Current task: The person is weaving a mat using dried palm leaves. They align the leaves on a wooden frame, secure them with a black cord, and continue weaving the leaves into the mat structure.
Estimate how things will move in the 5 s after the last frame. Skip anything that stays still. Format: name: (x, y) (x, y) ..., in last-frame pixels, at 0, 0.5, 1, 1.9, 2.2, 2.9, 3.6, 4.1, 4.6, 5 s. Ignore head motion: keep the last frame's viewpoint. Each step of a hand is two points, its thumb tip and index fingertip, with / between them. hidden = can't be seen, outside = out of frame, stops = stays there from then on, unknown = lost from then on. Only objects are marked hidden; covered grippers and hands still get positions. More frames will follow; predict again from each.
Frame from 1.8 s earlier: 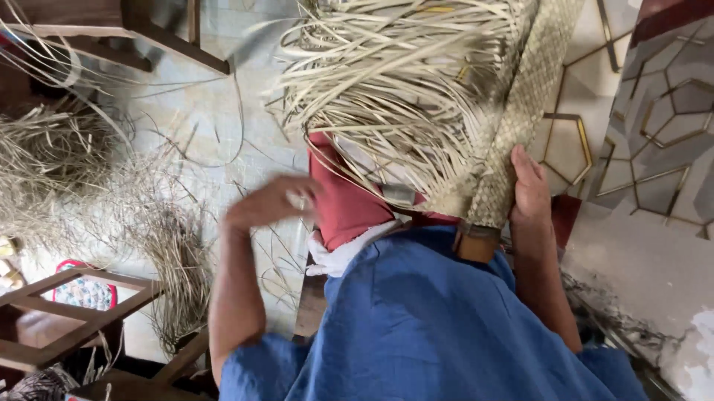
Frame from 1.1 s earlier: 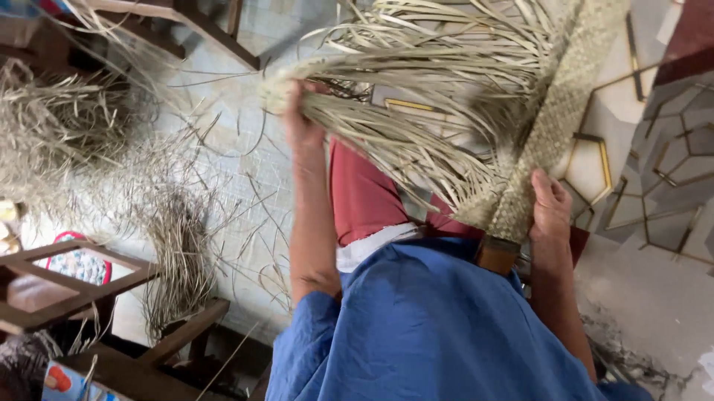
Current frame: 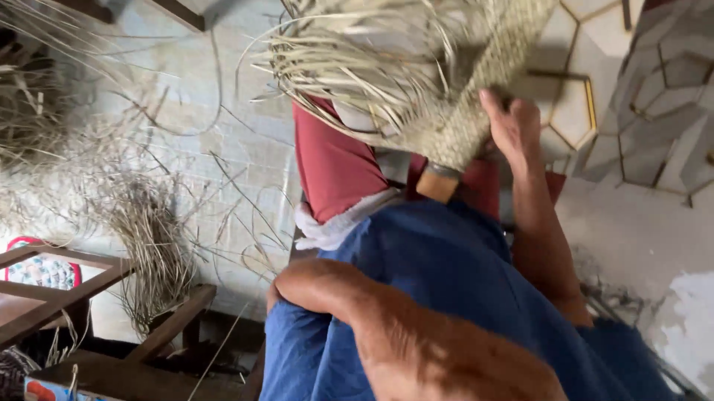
partly woven palm-leaf mat on a wooden bar: (446, 72) (455, 67) (458, 65) (444, 73) (437, 77) (433, 92) (432, 91) (448, 87) stops
right hand: (480, 92)/(494, 118) (485, 84)/(526, 71) (461, 91)/(526, 61) (452, 104)/(506, 67) (443, 109)/(497, 70) (446, 104)/(502, 73) (446, 105)/(503, 74) (448, 106)/(507, 74) stops

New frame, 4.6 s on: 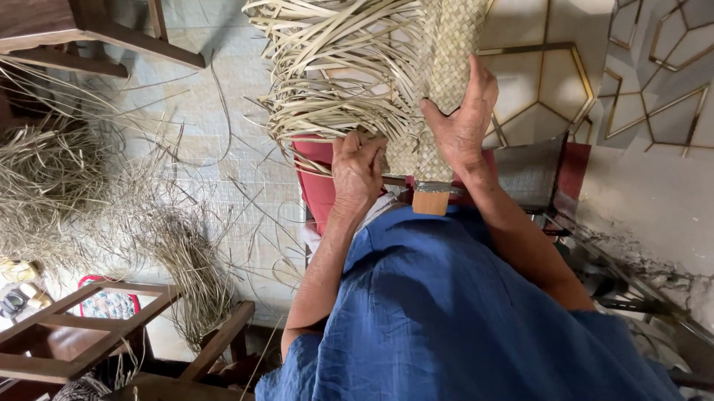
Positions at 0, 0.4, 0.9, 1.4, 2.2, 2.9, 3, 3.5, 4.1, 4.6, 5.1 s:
partly woven palm-leaf mat on a wooden bar: (415, 85) (414, 86) (414, 83) (413, 101) stops
left hand: (372, 156)/(384, 140) (374, 152)/(380, 147) (381, 161)/(383, 157) (367, 174)/(363, 180) (358, 175)/(359, 181) (376, 181)/(376, 179) (375, 182)/(375, 178) (372, 180)/(376, 177) (368, 179)/(375, 176) (377, 175)/(377, 178) (383, 173)/(381, 176)
right hand: (422, 100)/(474, 59) (423, 101)/(475, 59) (423, 110)/(474, 71) (423, 116)/(469, 81) (424, 115)/(470, 81) (393, 155)/(386, 142) (379, 167)/(370, 162) (356, 163)/(363, 163) (367, 157)/(364, 152) (403, 177)/(393, 173) (382, 159)/(390, 167)

